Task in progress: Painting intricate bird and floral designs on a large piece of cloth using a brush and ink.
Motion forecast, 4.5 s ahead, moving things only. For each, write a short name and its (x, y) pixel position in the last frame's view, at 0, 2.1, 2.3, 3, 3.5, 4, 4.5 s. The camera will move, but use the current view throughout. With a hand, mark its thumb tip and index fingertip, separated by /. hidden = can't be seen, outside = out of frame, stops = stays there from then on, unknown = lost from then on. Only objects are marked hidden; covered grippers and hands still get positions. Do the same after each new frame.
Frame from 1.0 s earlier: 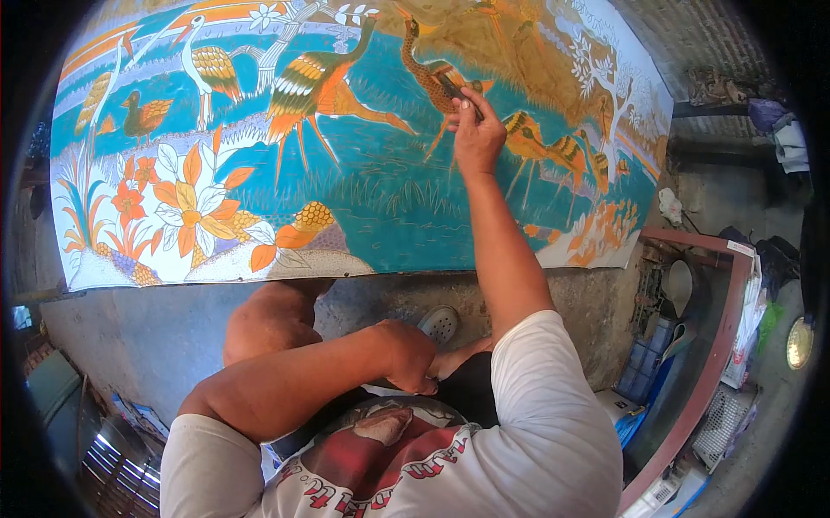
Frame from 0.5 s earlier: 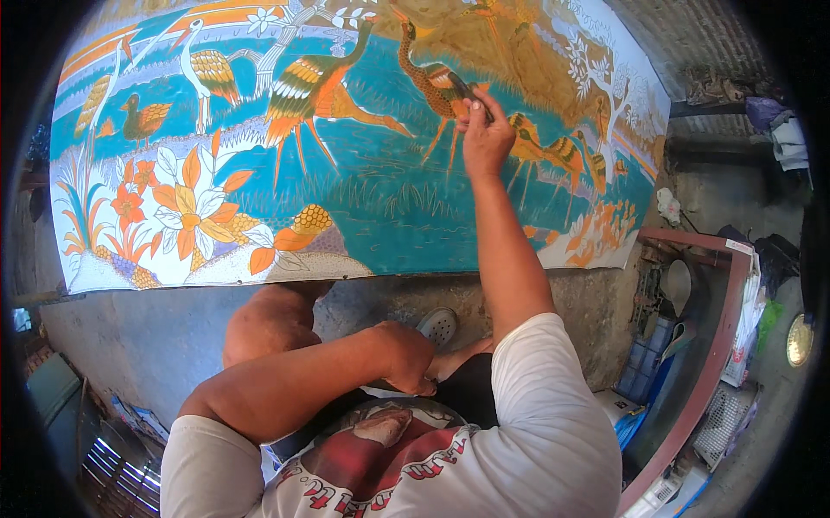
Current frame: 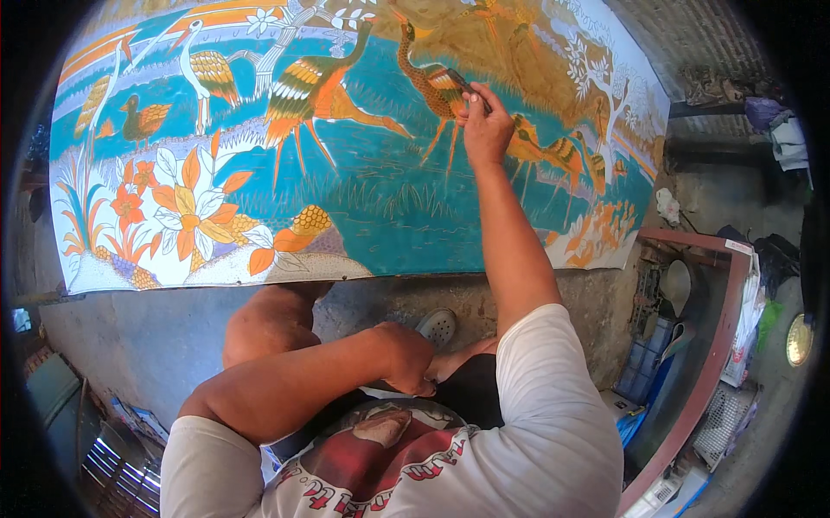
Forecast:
dark paintbrush: (471, 92) hidden (567, 430) (515, 106) (480, 84) (472, 81) (475, 89)
left hand: (427, 396)/(404, 373) (364, 322)/(341, 315) (351, 331)/(330, 311) (438, 350)/(401, 331) (438, 373)/(408, 354) stops
right hand: (473, 95)/(472, 85) (537, 461)/(538, 462) (566, 441)/(564, 438) (552, 122)/(541, 112) (492, 87)/(488, 81) (482, 85)/(479, 78) (486, 93)/(482, 85)

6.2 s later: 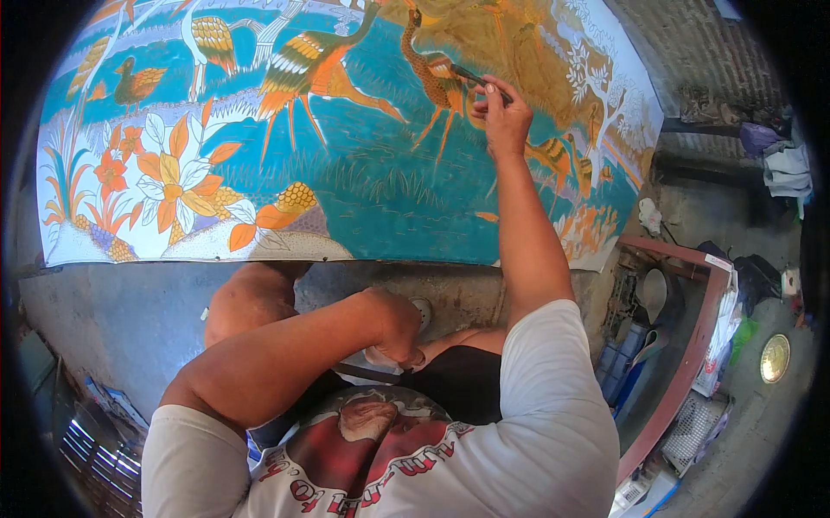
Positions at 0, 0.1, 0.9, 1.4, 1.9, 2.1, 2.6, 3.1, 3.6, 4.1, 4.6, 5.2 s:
dark paintbrush: (479, 80) (474, 79) (480, 85) (465, 81) (511, 166) (548, 305) (499, 413) (526, 365) (581, 228) (469, 85) (459, 82) (456, 80)
left hand: (421, 365)/(384, 342) (420, 365)/(383, 342) (419, 364)/(384, 341) (423, 363)/(384, 342) (415, 347)/(379, 329) (398, 328)/(370, 312) (350, 288)/(334, 281) (232, 302)/(223, 258) (278, 343)/(270, 310) (265, 341)/(261, 306) (271, 344)/(266, 307) (274, 346)/(268, 308)
right hand: (490, 86)/(485, 78) (484, 82)/(480, 74) (491, 88)/(487, 81) (471, 83)/(467, 77) (536, 178)/(527, 171) (561, 316)/(554, 309) (501, 414)/(498, 410) (506, 420)/(505, 415) (605, 260)/(598, 242) (481, 86)/(475, 81) (472, 82)/(465, 78) (466, 79)/(459, 77)

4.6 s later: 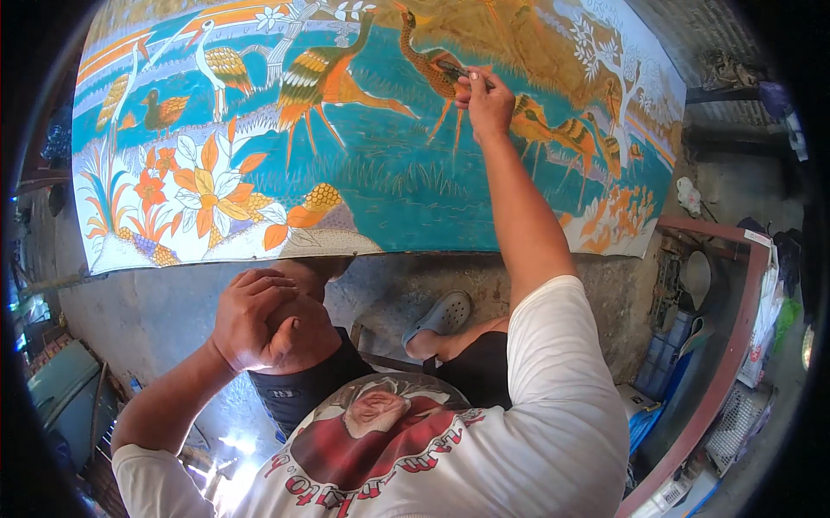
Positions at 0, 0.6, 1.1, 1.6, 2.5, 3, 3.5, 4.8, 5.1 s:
dark paintbrush: (463, 74) (458, 73) (466, 72) (470, 72) (574, 373) (537, 413) hidden (461, 65) (462, 68)
left hand: (296, 327)/(292, 294) (299, 328)/(294, 295) (299, 328)/(293, 295) (300, 328)/(292, 294) (310, 286)/(299, 275) (290, 260)/(278, 243) (292, 293)/(281, 272) (445, 370)/(433, 350) (440, 375)/(428, 353)
right hand: (474, 72)/(468, 70) (467, 70)/(462, 69) (472, 69)/(467, 71) (477, 68)/(473, 71) (587, 380)/(582, 372) (534, 411)/(534, 407) (555, 427)/(552, 421) (478, 65)/(470, 63) (478, 65)/(469, 63)

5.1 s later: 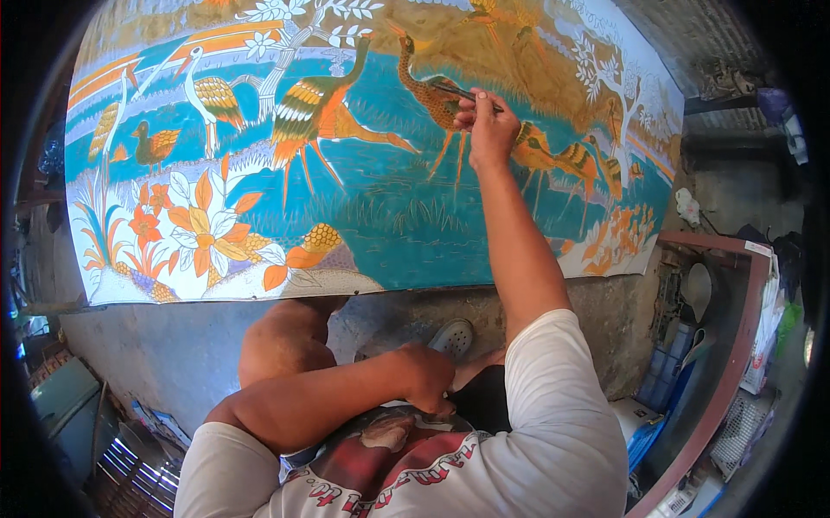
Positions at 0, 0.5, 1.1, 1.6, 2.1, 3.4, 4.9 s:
dark paintbrush: (464, 96) (460, 94) (468, 91) (462, 95) (468, 101) (465, 88) (490, 118)
right hand: (481, 93)/(472, 90) (477, 92)/(467, 90) (487, 91)/(478, 89) (475, 93)/(468, 90) (474, 96)/(471, 95) (472, 85)/(470, 84) (500, 116)/(494, 114)

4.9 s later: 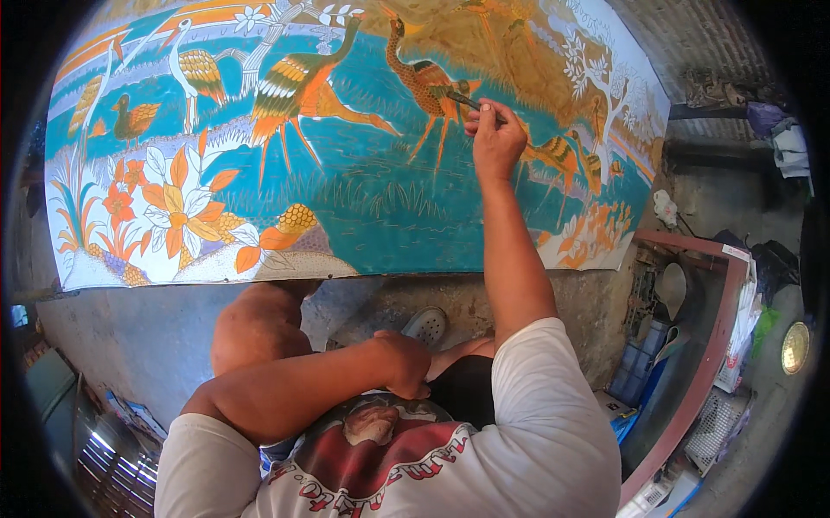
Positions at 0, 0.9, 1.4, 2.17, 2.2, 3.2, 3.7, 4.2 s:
dark paintbrush: (475, 105) (461, 101) (466, 100) (471, 97) (471, 97) (482, 106) (558, 270) hidden
left hand: (424, 396)/(405, 377) (424, 397)/(403, 377) (424, 398)/(405, 380) (422, 397)/(403, 378) (423, 397)/(402, 378) (423, 397)/(404, 379) (421, 367)/(386, 353) (360, 335)/(367, 323)
right hand: (485, 104)/(479, 101) (473, 99)/(465, 97) (480, 99)/(472, 98) (489, 99)/(482, 97) (489, 98)/(482, 96) (492, 109)/(486, 104) (575, 283)/(568, 275) (524, 411)/(519, 402)

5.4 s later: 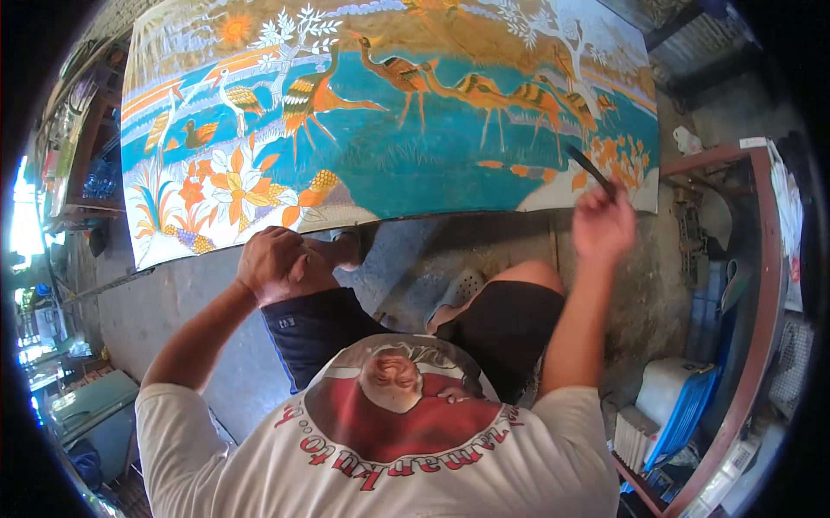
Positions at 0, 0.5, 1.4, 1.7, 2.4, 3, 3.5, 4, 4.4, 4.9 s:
dark paintbrush: (593, 172) (423, 78) (434, 85) (422, 75) (427, 81) (429, 81) (431, 71) (432, 72) (425, 74) (436, 90)
right hand: (625, 198)/(611, 179) (432, 74)/(430, 75) (439, 78)/(441, 80) (424, 73)/(424, 73) (430, 75)/(432, 75) (433, 77)/(436, 79) (436, 69)/(435, 67) (436, 71)/(435, 67) (432, 74)/(431, 70) (441, 89)/(440, 86)

